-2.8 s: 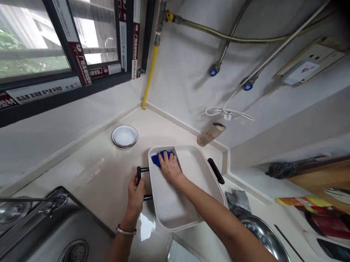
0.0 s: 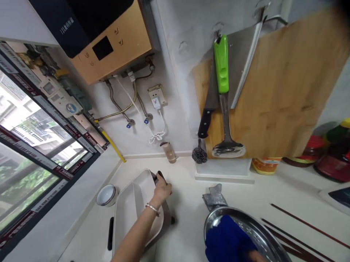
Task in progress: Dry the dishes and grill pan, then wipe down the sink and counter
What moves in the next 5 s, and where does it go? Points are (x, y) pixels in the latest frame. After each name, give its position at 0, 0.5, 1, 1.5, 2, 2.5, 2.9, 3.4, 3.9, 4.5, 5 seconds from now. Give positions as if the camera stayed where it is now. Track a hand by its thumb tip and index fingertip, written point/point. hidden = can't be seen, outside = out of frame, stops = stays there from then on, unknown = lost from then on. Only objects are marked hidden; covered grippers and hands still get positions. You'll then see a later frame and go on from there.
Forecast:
divided electric grill pan: (139, 215) (133, 229) (121, 261) (130, 248) (129, 260) (138, 261) (139, 254) (132, 254) (143, 251) (138, 238) (138, 233)
blue cloth: hidden (184, 254) (143, 229) (144, 191) (151, 204) (164, 222) (158, 216) (141, 241) (151, 241) outside (143, 228)
left hand: (172, 185)/(160, 175) (131, 202)/(130, 195) (123, 250)/(127, 247) (130, 243)/(130, 236) (132, 221)/(132, 232) (147, 222)/(144, 226) (138, 214)/(144, 223) (140, 217)/(134, 212) (151, 217)/(140, 204) (140, 210)/(130, 198) (143, 204)/(132, 194)

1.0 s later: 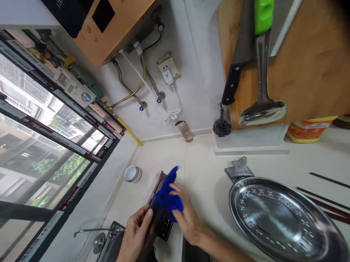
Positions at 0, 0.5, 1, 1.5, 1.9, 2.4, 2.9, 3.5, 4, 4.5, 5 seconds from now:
divided electric grill pan: (155, 217) (161, 209) (162, 216) (170, 217) (169, 212) (163, 212) (172, 210) (167, 201) (166, 197) (167, 189) (168, 189)
blue cloth: (170, 194) (165, 166) (173, 175) (188, 190) (182, 184) (169, 203) (178, 204) (171, 246) (169, 194) (168, 211) (194, 210)
left hand: (156, 208)/(158, 208) (160, 203)/(159, 200) (159, 187)/(161, 196) (173, 188)/(171, 192) (165, 181)/(170, 189) (166, 184)/(160, 181) (177, 184)/(163, 174) (166, 178)/(154, 170) (167, 174)/(155, 167) (169, 171)/(156, 163) (168, 168)/(157, 160)
right hand: (177, 207)/(173, 194) (164, 165)/(162, 165) (166, 192)/(162, 183) (172, 206)/(167, 192) (187, 184)/(178, 182) (173, 200)/(166, 186) (182, 210)/(175, 199) (183, 250)/(171, 234) (169, 217)/(166, 200) (173, 230)/(165, 209) (192, 216)/(185, 208)

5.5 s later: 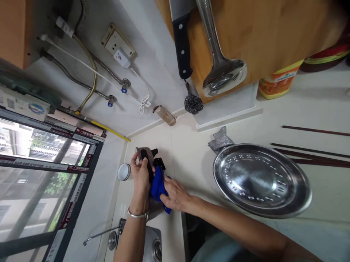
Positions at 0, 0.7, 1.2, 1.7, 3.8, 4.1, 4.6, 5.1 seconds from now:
divided electric grill pan: (149, 182) (151, 169) (155, 168) (159, 169) (157, 168) (157, 170) (158, 173) (152, 182)
blue cloth: (159, 188) (181, 172) (190, 169) (192, 171) (184, 169) (184, 147) (187, 168) (183, 152)
left hand: (147, 158)/(138, 153) (172, 141)/(163, 135) (182, 138)/(171, 136) (153, 157)/(148, 149) (161, 202)/(160, 204) (159, 211)/(160, 206) (167, 209)/(163, 207) (166, 197)/(159, 205)
right hand: (162, 196)/(152, 185) (182, 179)/(178, 169) (189, 174)/(187, 165) (190, 174)/(189, 171) (181, 174)/(182, 167) (182, 147)/(182, 143) (184, 170)/(185, 163) (182, 156)/(180, 149)

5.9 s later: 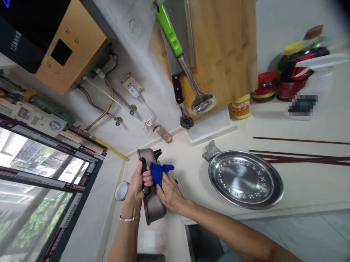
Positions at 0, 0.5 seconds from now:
blue cloth: (160, 172) (158, 215)
right hand: (158, 187)/(154, 173) (160, 238)/(149, 231)

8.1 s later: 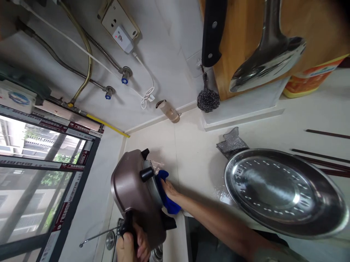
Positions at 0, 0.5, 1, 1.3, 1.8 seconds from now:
divided electric grill pan: (139, 200) (133, 199) (139, 195) (140, 196) (149, 197)
blue cloth: hidden (157, 187) (164, 216) (171, 227) (202, 202)
left hand: (128, 233)/(139, 244) (121, 199)/(134, 212) (127, 179)/(140, 189) (126, 172)/(138, 181) (170, 188)/(170, 200)

